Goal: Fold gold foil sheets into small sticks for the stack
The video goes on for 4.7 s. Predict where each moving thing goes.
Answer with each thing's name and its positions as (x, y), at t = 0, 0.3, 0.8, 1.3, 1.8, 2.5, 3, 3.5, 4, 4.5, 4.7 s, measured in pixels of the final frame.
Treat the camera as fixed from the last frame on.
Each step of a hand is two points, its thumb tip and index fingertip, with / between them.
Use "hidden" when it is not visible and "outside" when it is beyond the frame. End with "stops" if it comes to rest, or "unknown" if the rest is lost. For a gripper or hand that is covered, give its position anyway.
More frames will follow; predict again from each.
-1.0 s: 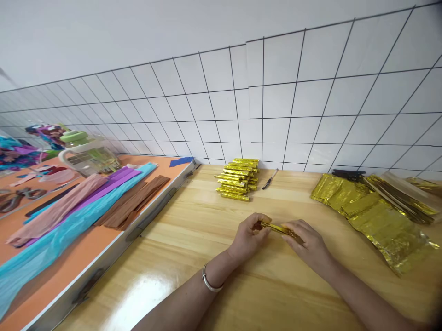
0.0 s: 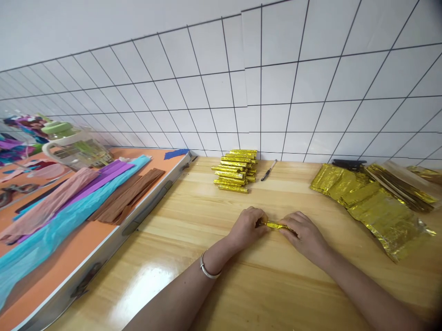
gold foil stick: (275, 225) (275, 225) (276, 225) (276, 225) (281, 222) (284, 225) (280, 222) (277, 218) (282, 225) stops
left hand: (270, 229)/(266, 225) (269, 229)/(268, 223) (268, 229)/(269, 223) (270, 230)/(273, 222) (282, 232)/(281, 225) (286, 236)/(283, 229) (280, 230)/(275, 224) (271, 225)/(270, 219) (272, 226)/(277, 216) (280, 234)/(279, 224) (282, 235)/(278, 227)
right hand: (283, 229)/(277, 224) (283, 230)/(278, 225) (283, 231)/(278, 222) (283, 230)/(279, 224) (289, 229)/(291, 211) (295, 230)/(296, 225) (296, 228)/(293, 223) (295, 224)/(294, 216) (286, 229)/(280, 221) (277, 233)/(280, 235) (279, 233)/(280, 236)

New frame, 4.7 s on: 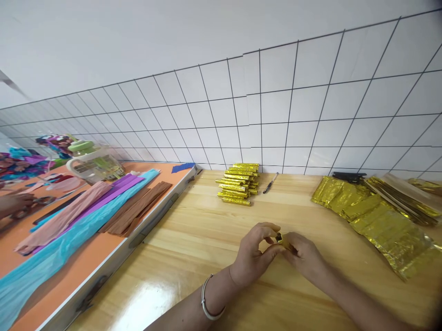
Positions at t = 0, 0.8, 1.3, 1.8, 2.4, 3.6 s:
gold foil stick: (283, 241) (279, 239) (285, 246) (270, 226) (244, 188) hidden
left hand: (282, 248)/(278, 240) (287, 251)/(284, 242) (294, 260)/(291, 246) (276, 236)/(273, 230) (247, 195)/(244, 196) (274, 215)/(276, 215)
right hand: (280, 246)/(282, 249) (278, 253)/(278, 253) (278, 255)/(279, 256) (280, 256)/(272, 239) (281, 253)/(273, 245) (292, 240)/(286, 239)

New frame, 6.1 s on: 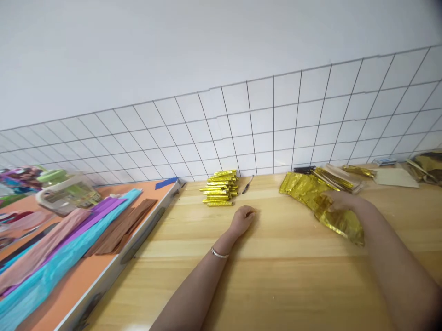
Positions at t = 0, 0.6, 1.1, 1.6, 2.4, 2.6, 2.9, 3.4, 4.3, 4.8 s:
gold foil sheet with paper backing: (342, 223) hidden hidden hidden (258, 206) (257, 206) (259, 208) stops
left hand: (253, 215)/(256, 215) (255, 219)/(258, 218) (257, 218)/(259, 215) (250, 210)/(246, 198) (251, 217)/(253, 214) (247, 210)/(250, 213) (245, 209)/(247, 213) (247, 213)/(245, 213) (248, 208)/(245, 200) (246, 207)/(244, 207)

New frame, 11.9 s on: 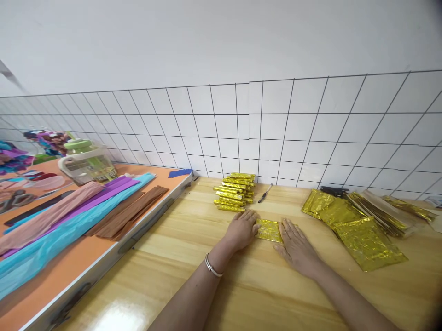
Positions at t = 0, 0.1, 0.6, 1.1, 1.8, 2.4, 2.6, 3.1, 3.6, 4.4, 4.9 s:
gold foil sheet with paper backing: (269, 231) (271, 230) (276, 231) (275, 231) (276, 230) (280, 232) (282, 230) (279, 221) (279, 229) (278, 229) (272, 232)
left hand: (261, 226)/(261, 216) (264, 226)/(265, 217) (277, 253)/(278, 231) (273, 245)/(272, 223) (272, 242)/(269, 244) (269, 234)/(272, 216) (268, 231)/(270, 215) (263, 227)/(265, 229) (262, 230)/(264, 230) (274, 246)/(277, 244) (284, 261)/(287, 263)

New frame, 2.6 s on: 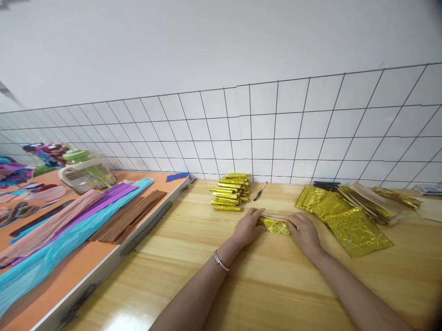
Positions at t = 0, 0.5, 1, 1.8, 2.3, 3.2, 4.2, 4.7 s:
gold foil sheet with paper backing: (276, 224) (273, 217) (273, 224) (272, 224) (266, 227) (281, 244) (273, 226) (271, 225)
left hand: (263, 227)/(264, 211) (257, 223)/(260, 225) (256, 226)/(259, 226) (268, 240)/(270, 238) (276, 252)/(279, 254) (256, 236)/(269, 234) (257, 224)/(257, 229) (259, 223)/(255, 227)
right hand: (289, 222)/(285, 220) (287, 228)/(284, 229) (285, 227)/(287, 233) (287, 228)/(287, 223) (281, 234)/(281, 237) (282, 227)/(276, 226) (287, 230)/(291, 238) (287, 229)/(291, 232)

